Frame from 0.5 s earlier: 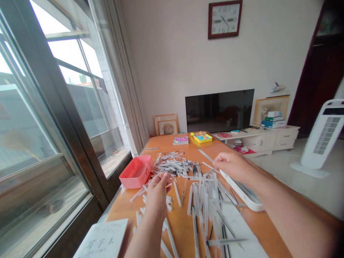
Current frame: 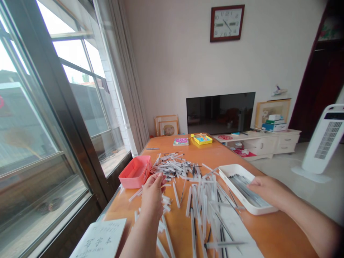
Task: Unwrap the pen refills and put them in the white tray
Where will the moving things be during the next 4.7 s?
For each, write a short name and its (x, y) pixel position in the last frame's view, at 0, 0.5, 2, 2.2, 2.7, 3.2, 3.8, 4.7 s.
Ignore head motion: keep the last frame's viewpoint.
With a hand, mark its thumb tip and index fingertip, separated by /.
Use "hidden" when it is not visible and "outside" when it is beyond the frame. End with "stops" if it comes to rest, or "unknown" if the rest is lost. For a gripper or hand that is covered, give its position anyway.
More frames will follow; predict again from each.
frosted pen barrel: hidden hidden hidden (173, 190) (166, 176) (147, 175) (147, 176) (176, 184)
thin black pen refill: hidden hidden hidden hidden hidden hidden (174, 186) (186, 164)
left hand: (164, 173)/(162, 175) (152, 172)/(151, 175) (145, 174)/(145, 175) (163, 181)/(163, 176) (167, 180)/(168, 179) (149, 173)/(151, 175) (150, 172)/(151, 177) (181, 184)/(182, 186)

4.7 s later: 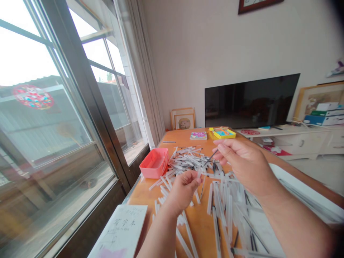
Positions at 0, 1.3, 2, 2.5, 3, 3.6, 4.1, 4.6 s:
frosted pen barrel: (198, 178) (184, 174) (168, 167) (167, 166) (169, 168) (190, 178) (207, 180) (208, 180)
thin black pen refill: (211, 158) (184, 174) (168, 167) (167, 166) (169, 168) (190, 178) (207, 180) (208, 180)
small pen tip: hidden hidden hidden hidden hidden (205, 171) (214, 167) (213, 172)
left hand: (204, 180)/(204, 181) (186, 168)/(187, 168) (171, 164)/(171, 164) (170, 164)/(171, 164) (171, 165)/(172, 165) (195, 172)/(195, 172) (214, 182)/(212, 188) (214, 185)/(212, 189)
right hand: (220, 145)/(214, 145) (208, 172)/(204, 173) (195, 183)/(191, 185) (186, 182)/(185, 185) (186, 184)/(185, 186) (207, 170)/(206, 172) (218, 170)/(214, 169) (217, 172)/(213, 173)

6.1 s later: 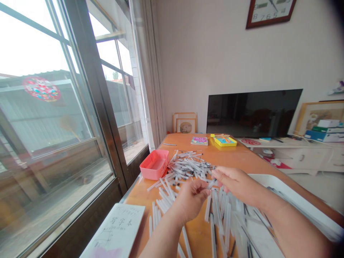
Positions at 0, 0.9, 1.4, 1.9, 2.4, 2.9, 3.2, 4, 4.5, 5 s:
frosted pen barrel: (210, 186) (205, 196) (206, 196) (207, 194) (207, 193) (205, 191) (195, 177) (192, 180) (165, 170) (164, 171)
thin black pen refill: (210, 186) (205, 196) (206, 196) (207, 194) (207, 193) (205, 191) (195, 177) (192, 180) hidden hidden
left hand: (211, 193)/(210, 197) (213, 190)/(214, 200) (212, 189)/(212, 199) (215, 189)/(213, 198) (216, 190)/(208, 194) (200, 176)/(198, 180) (189, 170)/(190, 173) (192, 171)/(193, 174) (164, 164)/(165, 169) (163, 164)/(164, 169)
right hand: (214, 174)/(217, 185) (210, 177)/(211, 184) (212, 174)/(209, 178) (210, 170)/(214, 179) (208, 173)/(212, 182) (203, 179)/(208, 187) (200, 187)/(204, 191) (199, 183)/(199, 187) (189, 197)/(188, 199) (184, 196)/(185, 197)

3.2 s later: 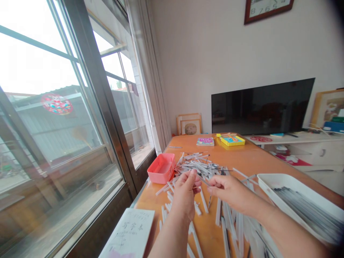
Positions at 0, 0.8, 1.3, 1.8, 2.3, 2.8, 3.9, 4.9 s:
frosted pen barrel: (202, 180) (200, 183) (172, 174) (171, 174) (179, 174) (190, 176) (202, 181) (207, 183)
thin black pen refill: (202, 180) (200, 183) hidden hidden hidden (190, 176) (202, 181) (207, 183)
left hand: (195, 172)/(197, 175) (198, 174)/(200, 177) (170, 168)/(172, 173) (169, 168)/(171, 173) (178, 168)/(180, 174) (185, 170)/(185, 175) (191, 174)/(191, 180) (200, 176)/(198, 181)
right hand: (208, 189)/(212, 194) (206, 185)/(207, 189) (198, 200)/(197, 202) (193, 199)/(194, 200) (214, 186)/(216, 185) (216, 185)/(217, 185) (216, 182)/(214, 182) (215, 187)/(210, 184)

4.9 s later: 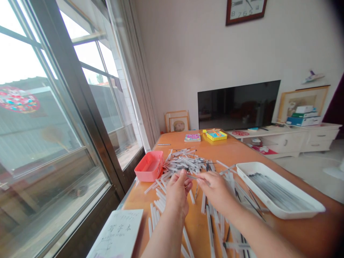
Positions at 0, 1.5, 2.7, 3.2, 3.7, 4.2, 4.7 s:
frosted pen barrel: (191, 195) (191, 195) (186, 186) (192, 179) (164, 168) (167, 173) (179, 174)
left hand: (186, 170)/(185, 176) (165, 168)/(164, 171) (170, 170)/(170, 171) (190, 185)/(196, 184) (172, 170)/(174, 172) (176, 172)/(178, 173) (187, 177)/(188, 177)

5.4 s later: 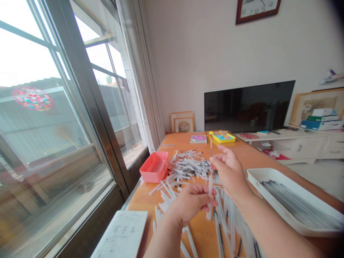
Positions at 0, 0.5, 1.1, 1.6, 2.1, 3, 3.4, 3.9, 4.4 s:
frosted pen barrel: (210, 197) (207, 196) (200, 187) (173, 168) (168, 168) (168, 168) (179, 176) (208, 185) (214, 186)
thin black pen refill: (211, 155) (207, 157) (201, 186) (173, 168) (169, 168) (169, 168) (180, 175) (208, 184) (213, 185)
small pen tip: hidden hidden hidden hidden hidden hidden (193, 175) (216, 175) (217, 176)
left hand: (217, 200)/(219, 198) (215, 196)/(217, 194) (207, 188)/(208, 188) (179, 171)/(179, 171) (174, 171)/(175, 169) (175, 171)/(175, 169) (185, 175)/(186, 174) (213, 187)/(212, 197) (218, 194)/(212, 203)
right hand: (212, 157)/(218, 147) (208, 160)/(215, 149) (208, 163)/(207, 156) (203, 175)/(200, 173) (199, 188)/(197, 189) (186, 188)/(184, 189) (198, 180)/(194, 178) (219, 175)/(217, 174) (222, 177)/(216, 175)

